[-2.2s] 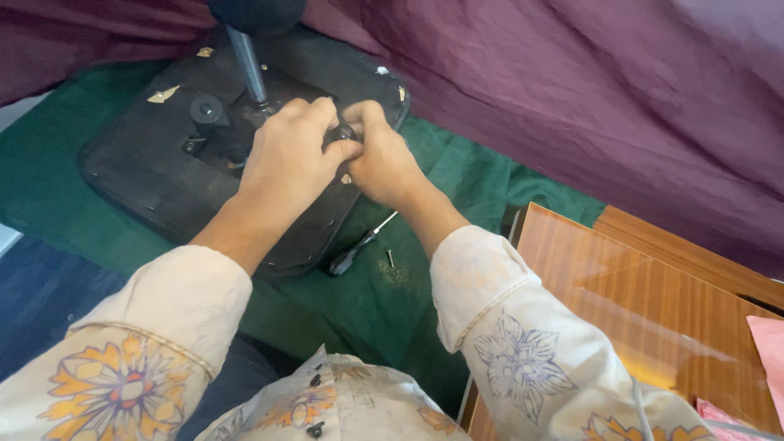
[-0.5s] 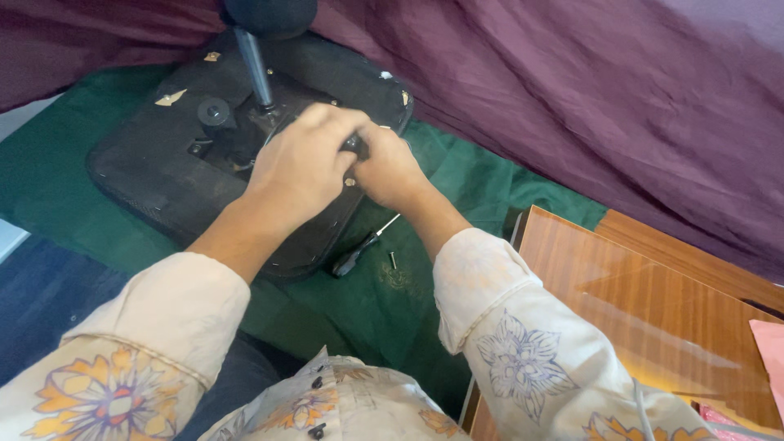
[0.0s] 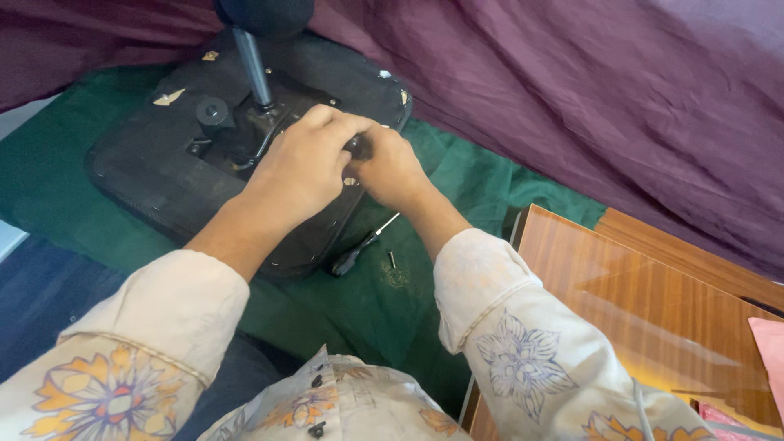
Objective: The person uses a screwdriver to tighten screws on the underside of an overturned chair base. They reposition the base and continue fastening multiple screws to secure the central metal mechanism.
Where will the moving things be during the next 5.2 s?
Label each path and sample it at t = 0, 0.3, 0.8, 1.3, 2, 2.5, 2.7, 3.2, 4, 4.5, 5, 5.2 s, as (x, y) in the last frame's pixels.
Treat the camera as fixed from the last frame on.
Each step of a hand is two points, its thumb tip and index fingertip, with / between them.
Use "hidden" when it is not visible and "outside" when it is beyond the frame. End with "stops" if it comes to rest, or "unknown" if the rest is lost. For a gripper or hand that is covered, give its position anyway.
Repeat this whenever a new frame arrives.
large black-handled screwdriver: (358, 147) (347, 143) (342, 143) (342, 146) (368, 131) (351, 135) (346, 129) (373, 123) (338, 129) stops
left hand: (350, 158)/(365, 128) (356, 155)/(335, 130) (353, 158)/(325, 137) (353, 159)/(331, 134) (324, 150)/(327, 127) (347, 143)/(364, 108) (351, 142)/(341, 120) (331, 146)/(328, 129) (334, 160)/(330, 120) (338, 158)/(331, 111) (348, 165)/(334, 117) (350, 167)/(338, 122)
right hand: (344, 163)/(349, 132) (346, 164)/(342, 134) (344, 164)/(340, 134) (348, 164)/(340, 134) (352, 150)/(366, 106) (350, 152)/(350, 116) (346, 155)/(347, 126) (362, 126)/(370, 91) (338, 146)/(341, 107) (338, 136)/(349, 103) (335, 132)/(361, 115) (354, 146)/(355, 119)

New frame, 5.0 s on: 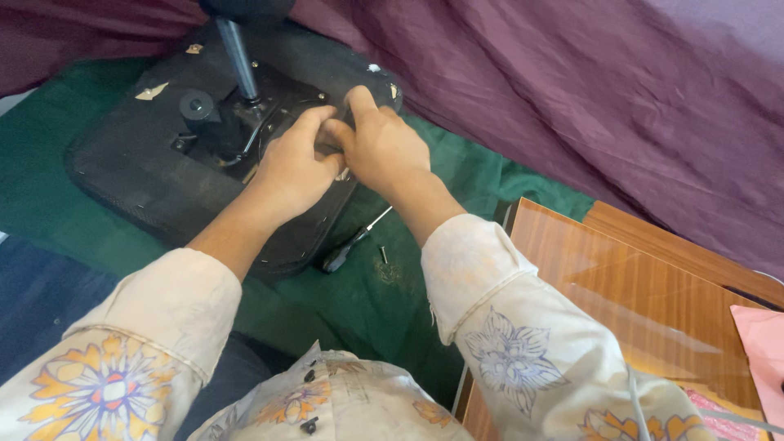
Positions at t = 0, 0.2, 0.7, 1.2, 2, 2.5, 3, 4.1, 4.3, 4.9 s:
large black-handled screwdriver: (338, 126) (339, 125) (356, 132) (336, 136) (344, 124) (346, 126) (346, 120) (347, 136) (344, 142) (348, 148)
left hand: (343, 160)/(330, 112) (346, 162)/(334, 116) (341, 159)/(327, 109) (347, 166)/(331, 125) (329, 161)/(320, 125) (328, 155)/(319, 111) (326, 158)/(320, 117) (340, 130)/(301, 121) (343, 128)/(302, 131) (325, 179)/(316, 156)
right hand: (330, 127)/(357, 110) (350, 141)/(350, 114) (356, 127)/(378, 109) (337, 160)/(338, 140) (342, 124)/(350, 94) (343, 122)/(360, 99) (357, 133)/(340, 103) (339, 158)/(338, 129) (330, 163)/(328, 128) (350, 105)/(367, 87)

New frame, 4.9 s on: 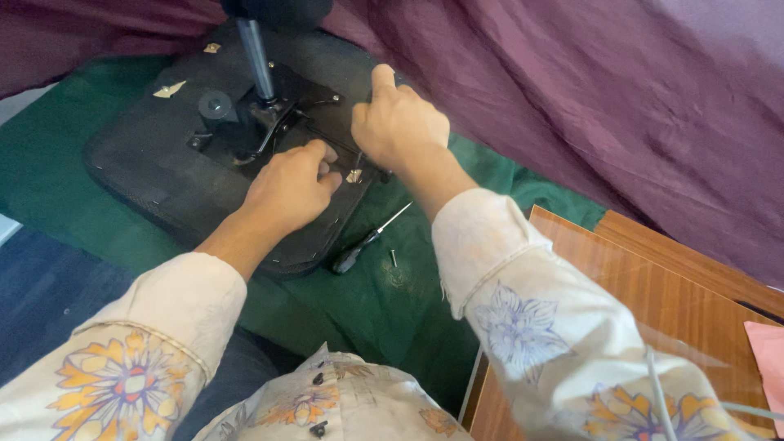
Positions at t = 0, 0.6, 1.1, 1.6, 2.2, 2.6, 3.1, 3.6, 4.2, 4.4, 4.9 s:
large black-handled screwdriver: (361, 149) (359, 151) (354, 146) (323, 165) (273, 221) (274, 224) (273, 226) (307, 234) (312, 237) (313, 238) (321, 240)
small silver screw: hidden hidden hidden hidden hidden (356, 158) (393, 194) (410, 219) (407, 229) (407, 230) hidden
left hand: (337, 179)/(330, 156) (338, 189)/(335, 169) (339, 197)/(339, 177) (336, 192)/(322, 164) (303, 212)/(291, 192) (306, 212)/(296, 190) (303, 214)/(294, 187) (328, 230)/(320, 202) (334, 233)/(325, 206) (336, 234)/(326, 205) (306, 240)/(315, 210)
right hand: (366, 107)/(383, 90) (347, 120)/(362, 96) (363, 123)/(346, 105) (332, 155)/(328, 158) (301, 188)/(297, 176) (362, 200)/(354, 181) (389, 208)/(402, 196) (406, 236)/(411, 224) (407, 247)/(409, 235) (406, 246)/(409, 235) (329, 271)/(335, 222)

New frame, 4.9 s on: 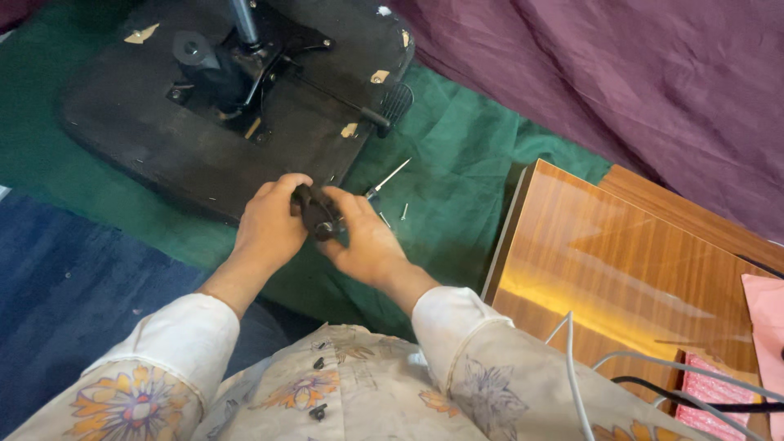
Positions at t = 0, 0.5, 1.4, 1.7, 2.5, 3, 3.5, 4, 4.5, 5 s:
overturned black office chair: (245, 83) (245, 83) (218, 81) (211, 82) (230, 106) (214, 122) (189, 114) (149, 135) stops
large black-handled screwdriver: (315, 212) (318, 211) (405, 142) (411, 126) (366, 196) (346, 230) (325, 215) (307, 89) (315, 130) (312, 138)
left hand: (299, 213)/(306, 180) (301, 202)/(309, 178) (263, 208)/(268, 225) (262, 211)/(270, 210) (151, 215)/(155, 213) (131, 235)/(123, 238) (149, 229)/(161, 240) (259, 178)/(257, 146) (268, 197)/(268, 201) (269, 198)/(270, 200)
right hand: (325, 245)/(328, 193) (303, 227)/(306, 187) (394, 123)/(408, 117) (405, 96)/(422, 101) (346, 166)/(359, 173) (320, 208)/(338, 215) (287, 209)/(298, 207) (281, 104)/(296, 77) (300, 145)/(314, 111) (297, 151)/(309, 117)

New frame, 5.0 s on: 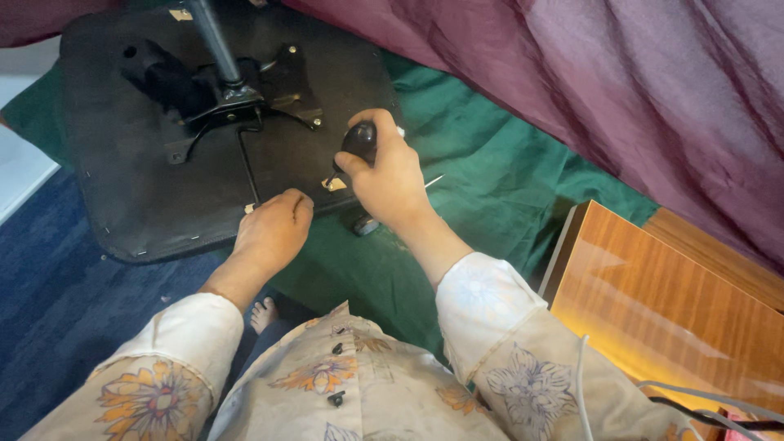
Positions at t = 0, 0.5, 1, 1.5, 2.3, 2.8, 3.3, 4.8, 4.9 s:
large black-handled screwdriver: (356, 146) (352, 147) (364, 148) (366, 153) (292, 140) (296, 145) (295, 144) (299, 153) (298, 153)
left hand: (304, 201)/(303, 203) (303, 202)/(302, 204) (302, 203)/(303, 204) (302, 202)/(302, 203) (313, 165)/(308, 155) (311, 170)/(305, 171) (330, 163)/(318, 141) (313, 149)/(301, 126) (312, 150)/(302, 139)
right hand: (340, 157)/(356, 124) (338, 160)/(351, 125) (348, 159)/(365, 125) (352, 165)/(370, 131) (281, 149)/(291, 115) (268, 138)/(294, 112) (269, 145)/(292, 114) (294, 156)/(289, 116) (287, 139)/(302, 108)

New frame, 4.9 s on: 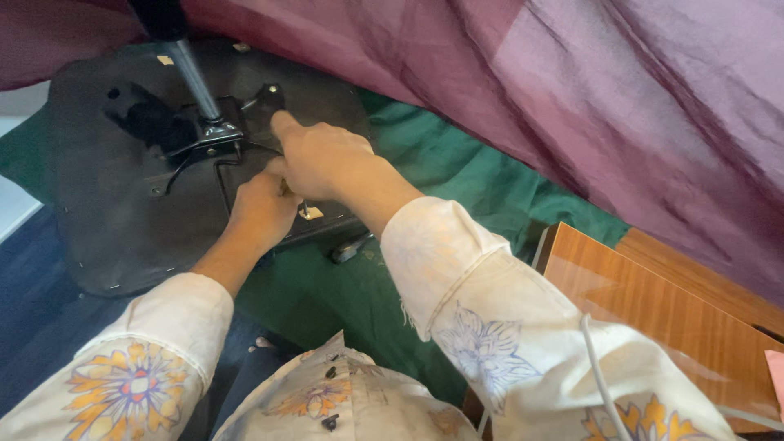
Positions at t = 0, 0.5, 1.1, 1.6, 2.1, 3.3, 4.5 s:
left hand: (301, 185)/(291, 175) (298, 195)/(292, 176) (308, 187)/(303, 178) (303, 191)/(298, 178) (315, 200)/(308, 177) (312, 184)/(303, 173) (301, 186)/(296, 171)
right hand: (276, 174)/(290, 147) (280, 185)/(287, 157) (277, 165)/(303, 153) (277, 167)/(299, 149) (285, 181)/(297, 145) (273, 159)/(295, 138) (265, 145)/(293, 133)

